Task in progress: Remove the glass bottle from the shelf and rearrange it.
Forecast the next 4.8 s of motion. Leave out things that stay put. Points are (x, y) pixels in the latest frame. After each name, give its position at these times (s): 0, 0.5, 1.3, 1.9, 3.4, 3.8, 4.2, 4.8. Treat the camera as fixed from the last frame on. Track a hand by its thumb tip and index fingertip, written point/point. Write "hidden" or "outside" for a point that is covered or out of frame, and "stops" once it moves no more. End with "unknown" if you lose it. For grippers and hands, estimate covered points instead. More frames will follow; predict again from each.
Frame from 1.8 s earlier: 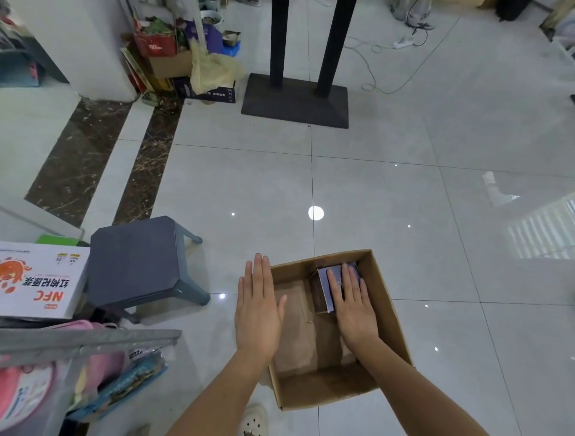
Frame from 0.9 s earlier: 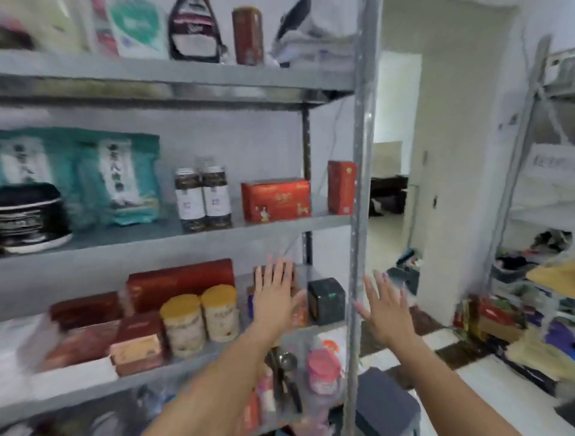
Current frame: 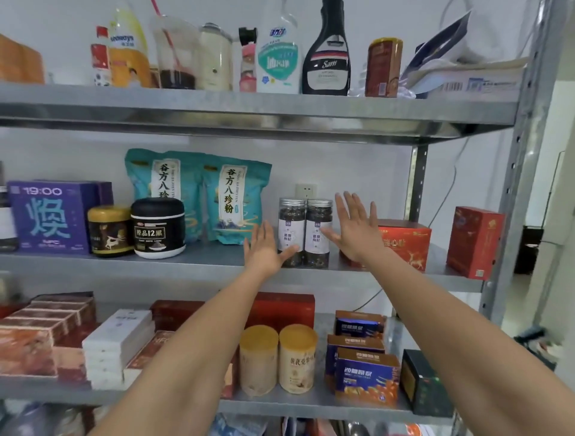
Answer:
glass jar with silver lid and white label: (291, 231) (289, 227) (269, 208) (263, 215) (249, 230) stops
glass jar with silver lid and white label: (318, 233) (318, 233) (318, 233) (318, 233) (314, 230) (313, 229) (311, 219) (311, 223)
left hand: (297, 244)/(263, 218) (296, 241)/(284, 231) (274, 234)/(264, 220) (262, 238)/(250, 218) (245, 227)/(233, 212) (313, 215)/(319, 227) (298, 209)/(333, 222) (307, 233)/(317, 237)
right hand: (321, 225)/(339, 192) (302, 206)/(307, 177) (264, 171)/(280, 177) (252, 194)/(264, 183) (305, 204)/(307, 194) (294, 186)/(306, 198) (319, 185)/(311, 186) (301, 184)/(300, 186)

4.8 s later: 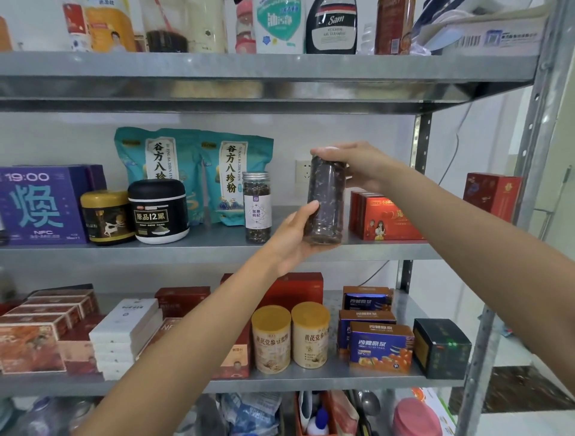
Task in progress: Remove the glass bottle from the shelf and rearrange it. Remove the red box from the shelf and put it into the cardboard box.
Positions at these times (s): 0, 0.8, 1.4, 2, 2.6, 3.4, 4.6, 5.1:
glass jar with silver lid and white label: (326, 196) (299, 197) (288, 208) stops
flat red box with gold deer: (393, 221) (393, 221) (393, 221) (393, 221) (414, 220) (425, 238) (426, 237) (440, 237)
left hand: (325, 205)/(333, 210) (299, 240)/(280, 214) (289, 279)/(268, 241) (357, 268)/(336, 228) (372, 241)/(336, 216) (372, 222)/(367, 223) (377, 214)/(366, 202) (402, 239)/(385, 215)
right hand: (315, 154)/(312, 157) (295, 167)/(296, 153) (276, 182)/(281, 168) (384, 181)/(389, 162) (421, 212)/(426, 200) (451, 234)/(438, 219) (459, 239)/(446, 244) (461, 235)/(459, 244)

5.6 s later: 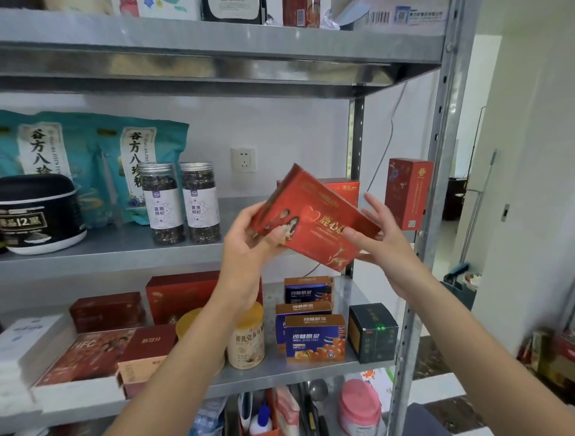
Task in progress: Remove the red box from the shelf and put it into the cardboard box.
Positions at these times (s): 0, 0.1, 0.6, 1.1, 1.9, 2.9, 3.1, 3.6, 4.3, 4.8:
flat red box with gold deer: (314, 218) (306, 220) (270, 217) stops
flat red box with gold deer: (340, 192) (340, 192) (340, 192) (340, 192) (320, 202) (304, 138) (310, 159) (317, 203) (322, 187) (307, 236)
left hand: (286, 228)/(275, 205) (277, 228)/(268, 209) (232, 234)/(212, 202) (259, 230)/(260, 189) (257, 228)/(260, 192) (273, 165)/(268, 145) (264, 164)/(271, 162) (266, 196)/(259, 175) (304, 231)/(302, 203) (304, 235)/(306, 240)
right hand: (344, 226)/(358, 194) (336, 227)/(341, 201) (290, 210)/(302, 183) (314, 180)/(319, 164) (332, 196)/(332, 178) (338, 155)/(356, 113) (356, 156)/(364, 130) (353, 199)/(343, 200) (379, 198)/(343, 204) (351, 240)/(347, 234)

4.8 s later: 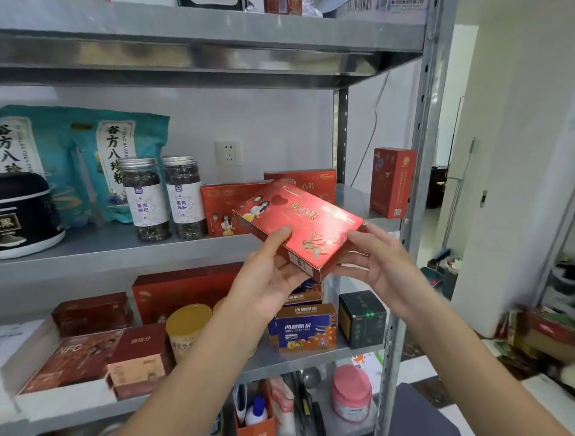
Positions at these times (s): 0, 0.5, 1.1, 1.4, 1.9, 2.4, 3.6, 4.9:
flat red box with gold deer: (298, 227) (344, 210) (432, 288) (535, 403) outside outside hidden hidden
flat red box with gold deer: (305, 183) (305, 183) (305, 183) (305, 183) (305, 183) (305, 183) (305, 183) (310, 194)
left hand: (294, 227)/(296, 232) (355, 270)/(354, 218) (404, 257)/(389, 239) (484, 361)/(485, 368) outside outside (345, 256)/(337, 223) (266, 222)/(247, 182)
right hand: (340, 230)/(336, 225) (374, 232)/(383, 222) (459, 308)/(460, 287) outside outside outside (423, 244)/(433, 216) (328, 192)/(328, 173)

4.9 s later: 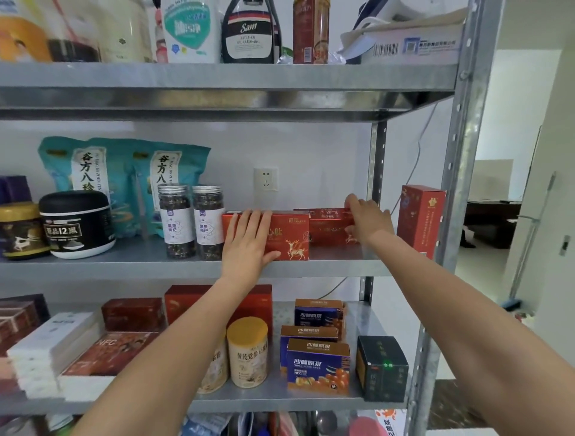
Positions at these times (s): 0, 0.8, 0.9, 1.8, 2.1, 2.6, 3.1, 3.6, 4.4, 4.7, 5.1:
flat red box with gold deer: (329, 227) (327, 199) (317, 199) (337, 239) (357, 262) (333, 255) (332, 221) (309, 188) (257, 210) stops
small red carton of sachets: (420, 220) (420, 220) (420, 220) (420, 220) (420, 220) (420, 220) (420, 220) (420, 220) (420, 220) (420, 220) (385, 230)
left hand: (279, 250)/(264, 211) (282, 220)/(265, 178) (285, 214)/(276, 177) (286, 229)/(303, 264) (342, 260)/(344, 236) (317, 245)/(321, 256) (269, 208)/(280, 231) (243, 241)/(246, 218) (241, 243)/(246, 216) (242, 242)/(246, 217) (247, 245)/(253, 213)
right hand: (348, 226)/(349, 207) (366, 209)/(367, 192) (356, 209)/(363, 189) (400, 192)/(383, 204) (423, 192)/(417, 236) (394, 239)/(408, 184) (369, 215)/(366, 201) (325, 174)/(331, 160) (272, 192)/(278, 212) (374, 189)/(381, 174) (407, 211)/(414, 191)

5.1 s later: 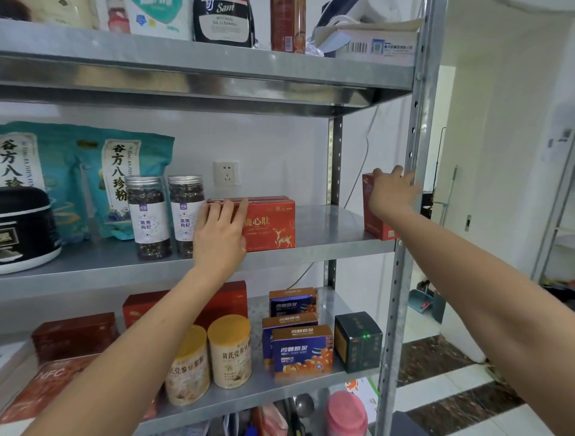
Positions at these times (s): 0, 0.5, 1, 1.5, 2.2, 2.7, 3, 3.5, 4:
small red carton of sachets: (379, 209) (357, 204) (341, 236) (358, 267) (373, 294) (375, 300) (378, 303) (373, 309) (373, 312)
left hand: (234, 238)/(238, 204) (239, 239)/(239, 200) (316, 262)/(308, 207) (351, 283)/(338, 251) (358, 307)/(364, 274) (364, 313)/(362, 280) (371, 302)/(360, 287) (370, 281)/(360, 284) (367, 282)/(371, 282)
right hand: (379, 195)/(382, 177) (374, 188)/(379, 175) (367, 227)/(364, 226) (383, 243)/(353, 260) (391, 268)/(351, 281) (386, 269)/(351, 284) (382, 270)/(348, 288) (376, 273)/(344, 295) (375, 279)/(343, 298)

